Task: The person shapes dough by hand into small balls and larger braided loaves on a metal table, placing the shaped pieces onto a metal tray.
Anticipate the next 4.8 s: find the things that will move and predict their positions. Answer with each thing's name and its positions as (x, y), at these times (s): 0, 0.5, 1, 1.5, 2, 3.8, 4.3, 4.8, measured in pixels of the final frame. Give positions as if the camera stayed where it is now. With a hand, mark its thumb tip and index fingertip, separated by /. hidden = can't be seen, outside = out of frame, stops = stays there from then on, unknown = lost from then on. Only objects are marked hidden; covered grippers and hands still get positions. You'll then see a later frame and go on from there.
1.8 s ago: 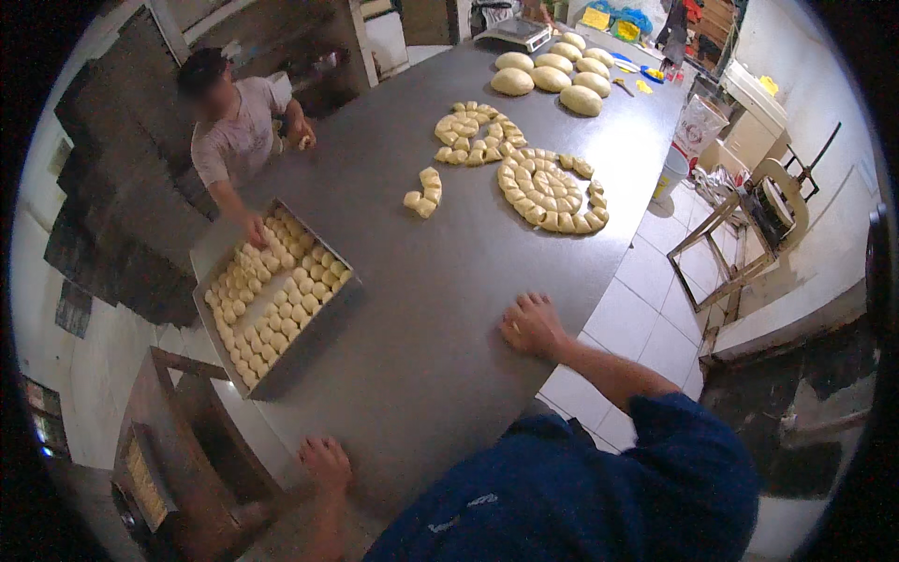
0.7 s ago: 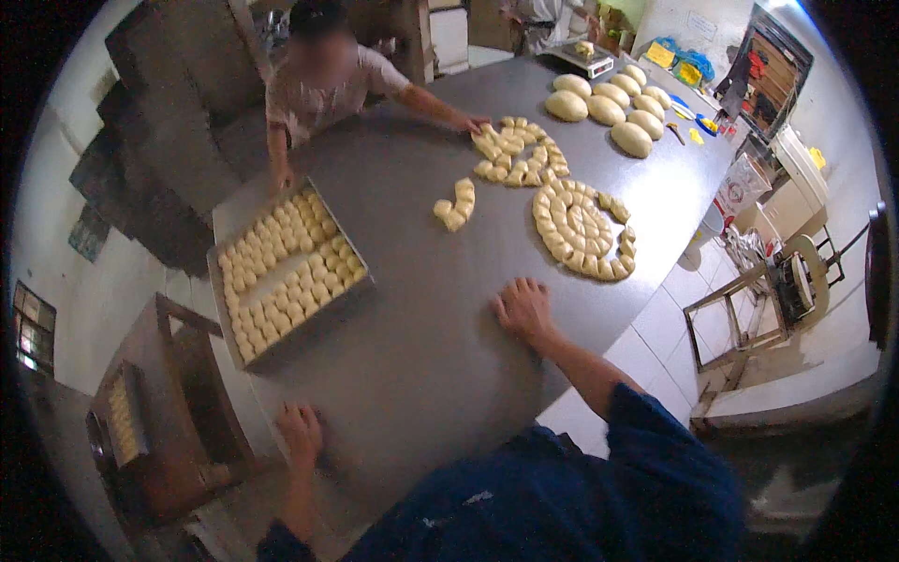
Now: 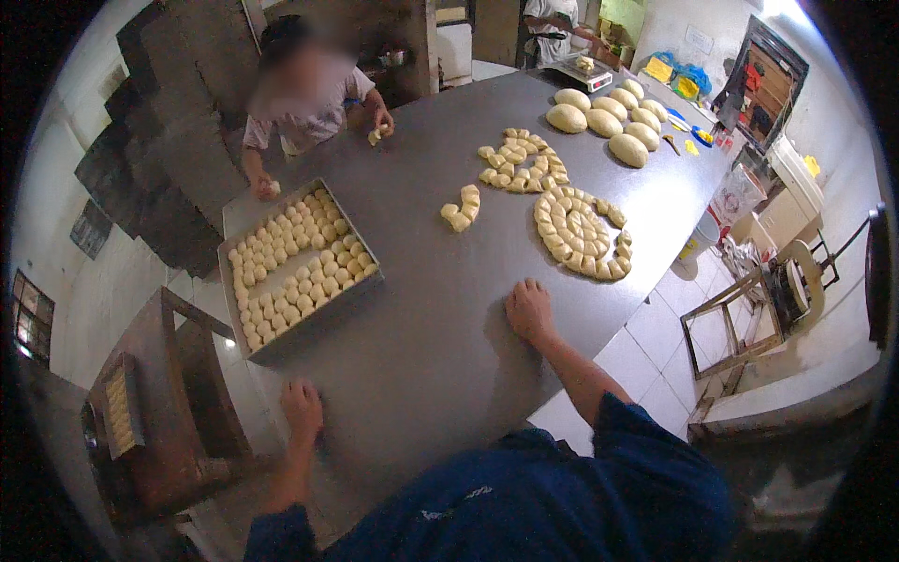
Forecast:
small dough ball: hidden hidden (335, 406) (264, 256) hidden hidden hidden hidden
left hand: (316, 392)/(311, 392) (331, 398)/(325, 396) (276, 372)/(264, 371) (295, 369)/(265, 367) (299, 368)/(273, 363) (315, 405)/(307, 405) (332, 406)/(325, 403) (319, 411)/(313, 411)
right hand: (514, 301)/(518, 298) (513, 312)/(517, 308) (404, 369)/(401, 351) (251, 269)/(263, 256) (285, 252)/(297, 232) (475, 338)/(484, 328) (478, 329)/(489, 319) (500, 323)/(510, 313)

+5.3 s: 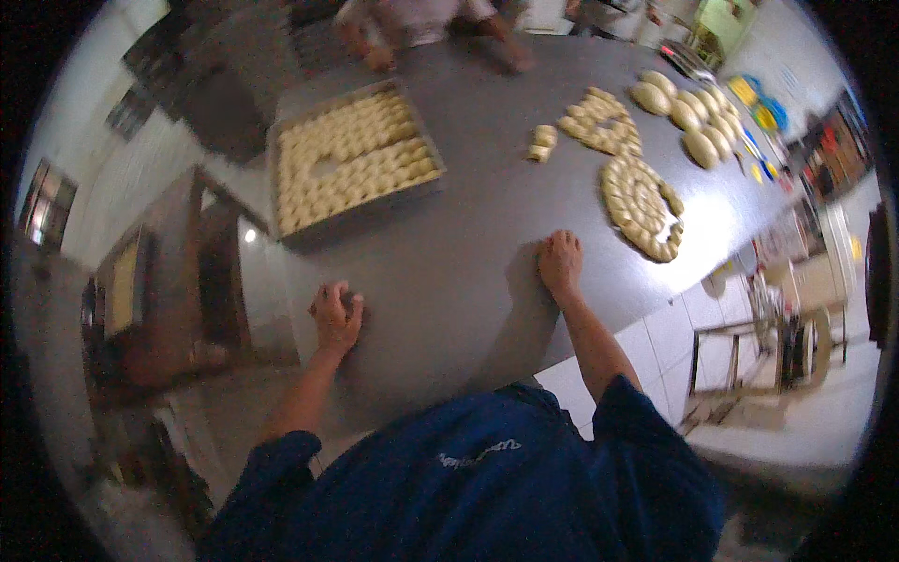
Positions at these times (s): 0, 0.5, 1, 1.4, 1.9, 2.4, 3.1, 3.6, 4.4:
small dough ball: (347, 298) (344, 321) (323, 164) hidden hidden hidden hidden hidden hidden
small dough ball: hidden hidden hidden hidden hidden (403, 297) (385, 308) hidden hidden
left hand: (342, 298)/(335, 288) (302, 272)/(285, 269) (325, 270)/(291, 261) (322, 269)/(289, 259) (309, 271)/(280, 261) (382, 283)/(389, 274) (379, 261)/(372, 285) (382, 321)/(374, 314) (349, 322)/(343, 324)
right hand: (546, 250)/(551, 252) (357, 324)/(360, 308) (319, 166)/(332, 156) (372, 147)/(398, 124) (530, 147)/(542, 153) (412, 284)/(419, 281) (406, 331)/(405, 324) (499, 292)/(506, 279) (499, 284)/(509, 271)

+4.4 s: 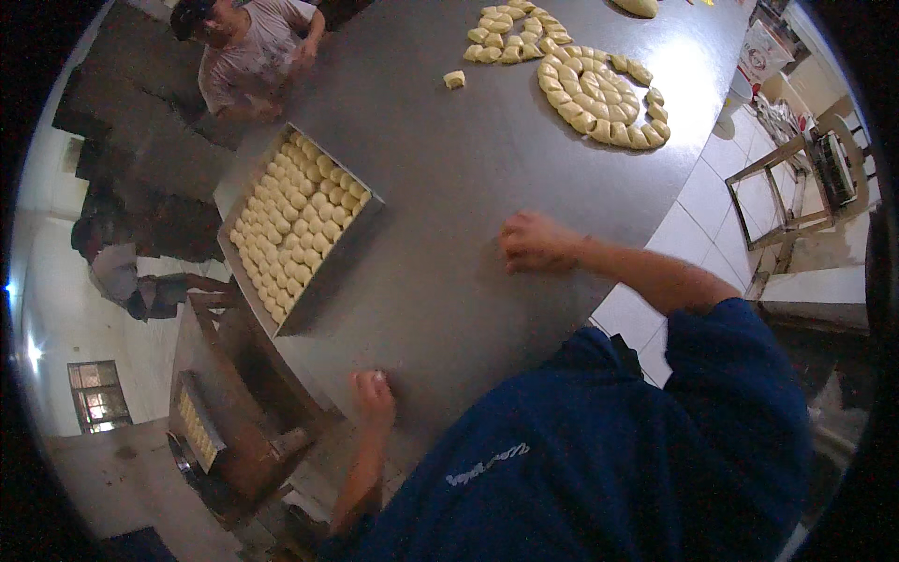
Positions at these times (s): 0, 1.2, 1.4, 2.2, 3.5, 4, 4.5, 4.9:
left hand: (375, 362)/(372, 365) (374, 341)/(366, 340) (355, 349)/(331, 345) (332, 317)/(300, 330) (396, 324)/(358, 314) (419, 299)/(421, 300) (450, 315)/(432, 300) (413, 337)/(409, 340)
right hand: (496, 261)/(501, 240) (540, 189)/(546, 185) (555, 208)/(559, 203) (272, 228)/(267, 219) (591, 143)/(592, 123) (452, 321)/(449, 302) (516, 240)/(519, 225) (522, 221)/(526, 204)

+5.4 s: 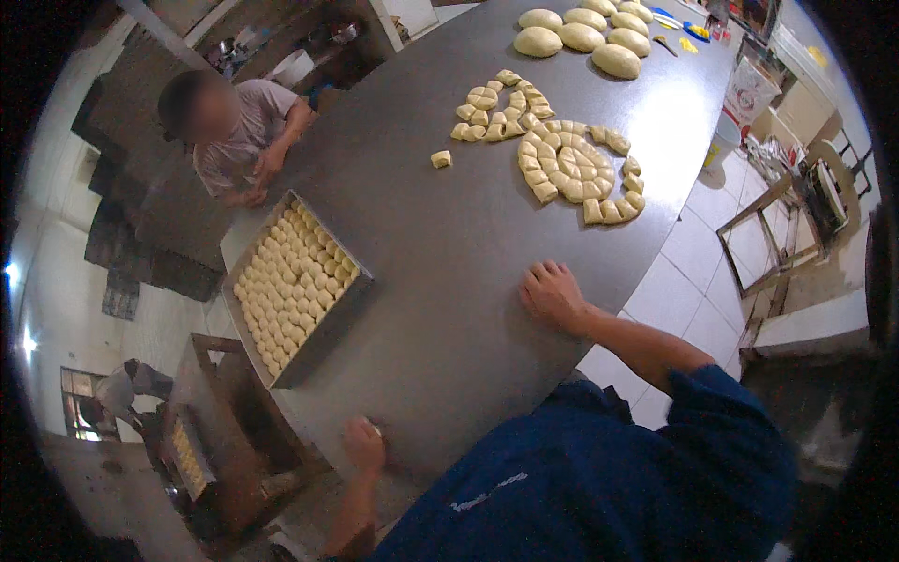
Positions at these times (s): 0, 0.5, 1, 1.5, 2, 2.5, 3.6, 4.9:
small dough ball: (375, 430) hidden hidden hidden (369, 395) (374, 367) (406, 354) (406, 354)
small dough ball: hidden hidden hidden hidden (555, 287) (390, 374) (423, 361) (423, 361)
left hand: (368, 404)/(360, 399) (367, 361)/(364, 362) (388, 391)/(382, 387) (373, 364)/(370, 367) (321, 401)/(313, 390) (325, 396)/(320, 381) (371, 397)/(349, 395) (392, 383)/(400, 387)
right hand: (517, 282)/(522, 270) (510, 247)/(518, 241) (527, 271)/(533, 264) (537, 236)/(542, 235) (541, 278)/(545, 275) (380, 384)/(379, 362) (583, 295)/(580, 275) (460, 383)/(456, 376)

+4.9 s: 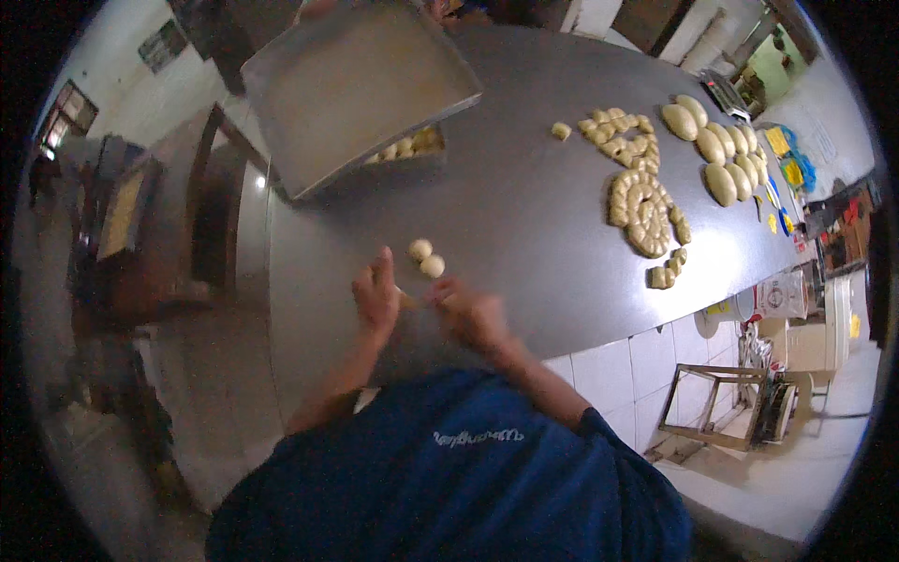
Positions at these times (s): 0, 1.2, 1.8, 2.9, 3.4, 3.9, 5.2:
small dough ball: (420, 250) (420, 250) (420, 250) (420, 250) (394, 250) (284, 162) (284, 162)
small dough ball: (433, 266) (433, 266) (433, 266) (433, 266) (410, 271) (293, 172) (293, 172)
small dough ball: (405, 298) hidden hidden (304, 179) stops
left hand: (387, 269)/(387, 278) (344, 293)/(336, 289) (355, 268)/(350, 269) (324, 255)/(293, 239) (326, 258)/(294, 243) (326, 259)/(293, 245) (308, 256)/(279, 243)
right hand: (446, 309)/(446, 301) (533, 263)/(544, 259) (537, 237)/(545, 240) (306, 170)/(317, 156) (387, 252)/(397, 238) (296, 167)/(319, 154) (522, 298)/(532, 269)

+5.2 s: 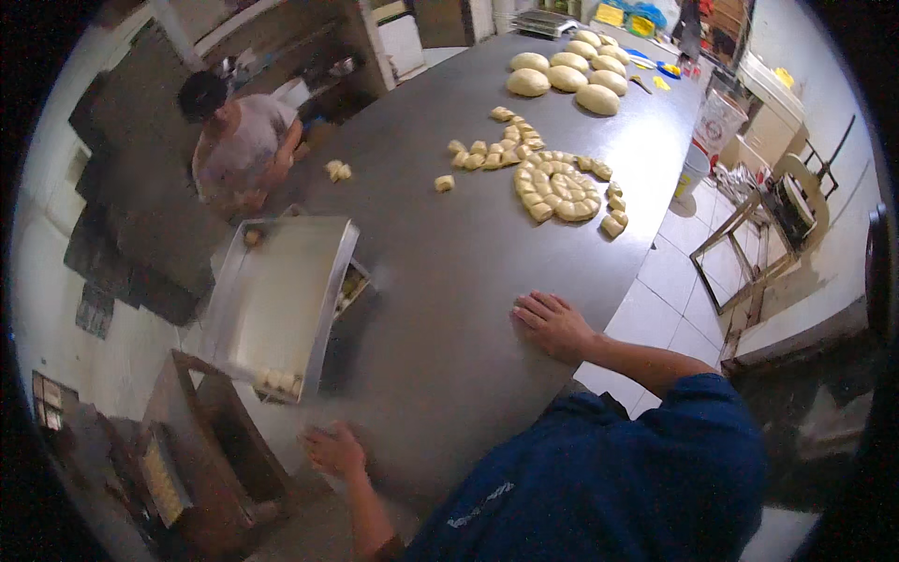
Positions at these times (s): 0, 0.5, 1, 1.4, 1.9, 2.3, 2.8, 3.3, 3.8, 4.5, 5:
large bunch of cut dough pieces: (497, 145) (497, 145) (497, 145) (497, 145) (508, 151) (512, 155) (396, 143) (343, 187) stops
small bunch of cut dough pieces: (614, 197) (614, 197) (614, 197) (614, 197) (614, 197) (614, 197) (614, 197) (614, 197) (614, 197) (616, 209) (487, 227)
left hand: (334, 426)/(305, 430) (335, 432)/(312, 438) (439, 229)/(423, 223) (443, 193)/(408, 181) (501, 163)/(477, 142) (506, 164)/(480, 151) (380, 163)/(372, 156) (405, 229)/(363, 244) (475, 270)/(433, 260) (485, 278)/(447, 260) (460, 288)/(432, 280)
right hand: (523, 341)/(513, 312) (531, 359)/(521, 318) (527, 214)/(515, 210) (528, 124)/(537, 115) (512, 129)/(509, 123) (530, 137)/(535, 136) (416, 107)/(403, 104) (427, 195)/(421, 168) (582, 248)/(580, 252) (608, 192)/(607, 189) (494, 232)/(484, 218)

